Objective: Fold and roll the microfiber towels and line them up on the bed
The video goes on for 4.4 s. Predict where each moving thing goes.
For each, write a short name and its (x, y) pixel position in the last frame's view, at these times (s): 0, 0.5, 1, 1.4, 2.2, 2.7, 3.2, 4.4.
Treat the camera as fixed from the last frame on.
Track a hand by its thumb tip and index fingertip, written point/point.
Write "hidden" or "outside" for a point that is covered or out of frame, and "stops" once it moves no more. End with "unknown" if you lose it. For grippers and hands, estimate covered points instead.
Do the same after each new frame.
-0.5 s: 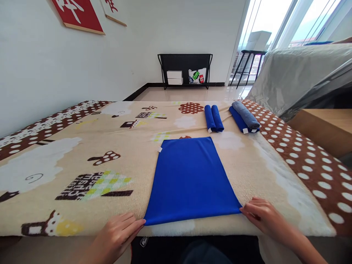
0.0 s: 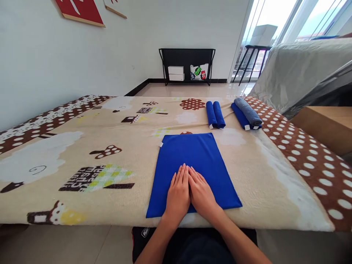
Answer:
left hand: (185, 182)/(189, 167) (176, 195)/(172, 176) (188, 154)/(191, 144) (173, 142)/(169, 134) (189, 143)/(191, 134) (181, 139)/(182, 131) (165, 141)/(163, 133) (178, 192)/(179, 174)
right hand: (191, 184)/(184, 171) (216, 189)/(212, 174) (190, 154)/(186, 144) (205, 139)/(204, 133) (193, 142)/(189, 134) (199, 139)/(200, 131) (206, 137)/(207, 132) (204, 189)/(198, 173)

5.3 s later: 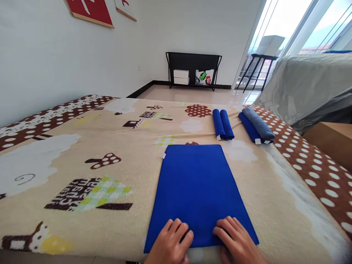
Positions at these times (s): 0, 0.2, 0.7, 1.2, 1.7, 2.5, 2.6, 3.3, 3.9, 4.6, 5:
left hand: (182, 244)/(191, 235) (153, 243)/(169, 234) (146, 242)/(151, 239) (149, 231)/(149, 232) (149, 232)/(153, 237) (149, 234)/(153, 232) (154, 240)/(163, 231) (168, 231)/(174, 209) (150, 241)/(161, 231) (151, 220)/(153, 214) (188, 217)/(196, 209)
right hand: (227, 241)/(214, 233) (250, 238)/(238, 230) (254, 234)/(248, 231) (249, 225)/(255, 230) (249, 226)/(255, 222) outside/(166, 228) outside/(167, 227) (237, 245)/(225, 219) (255, 233)/(246, 220) (248, 217)/(245, 218) (218, 219)/(208, 211)

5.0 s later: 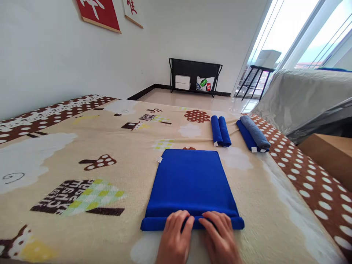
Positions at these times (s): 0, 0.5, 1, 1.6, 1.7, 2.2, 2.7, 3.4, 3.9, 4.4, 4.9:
left hand: (181, 226)/(190, 217) (153, 225)/(163, 209) (163, 219)/(167, 200) (162, 212)/(165, 193) (155, 211)/(159, 194) (154, 232)/(168, 222) (159, 216)/(170, 212) (186, 226)/(196, 211) (170, 222)/(182, 206) (166, 211)/(166, 194) (187, 211)/(190, 193)
right hand: (213, 229)/(202, 220) (233, 227)/(222, 209) (226, 219)/(223, 201) (223, 212)/(222, 195) (227, 213)/(226, 196) (239, 230)/(230, 219) (234, 216)/(225, 213) (210, 226)/(198, 214) (214, 226)/(206, 207) (223, 216)/(226, 196) (203, 213)/(200, 196)

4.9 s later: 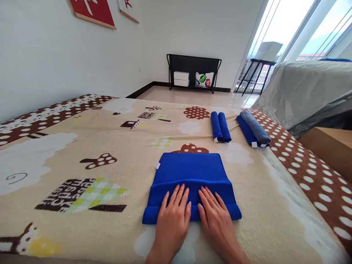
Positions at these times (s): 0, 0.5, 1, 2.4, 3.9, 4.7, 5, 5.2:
left hand: (187, 205)/(190, 188) (155, 205)/(157, 192) (185, 204)/(189, 188) (149, 209)/(156, 198) (180, 216)/(185, 200) (166, 214)/(168, 198) (178, 215)/(187, 200) (187, 210)/(190, 195)
right hand: (203, 207)/(199, 191) (226, 205)/(225, 190) (199, 202)/(196, 188) (230, 208)/(226, 196) (219, 217)/(209, 201) (227, 214)/(224, 198) (210, 213)/(203, 200) (201, 211)/(198, 194)

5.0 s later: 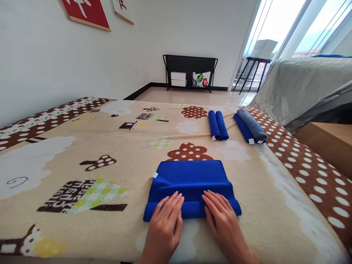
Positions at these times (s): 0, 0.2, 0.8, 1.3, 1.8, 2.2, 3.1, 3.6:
blue microfiber towel: (192, 190) (192, 190) (191, 189) (190, 189) (191, 189) (190, 190) (190, 197) (190, 194)
left hand: (177, 212)/(186, 197) (186, 207)/(189, 192) (188, 207)/(194, 191) (160, 199)/(161, 186) (188, 198)/(190, 184) (159, 198)/(160, 184) (158, 215)/(167, 214) (163, 205)/(165, 192)
right hand: (208, 209)/(202, 197) (200, 207)/(197, 192) (201, 202)/(195, 190) (223, 196)/(224, 183) (197, 196)/(194, 183) (226, 194)/(223, 182) (226, 212)/(219, 214) (219, 199)/(217, 187)

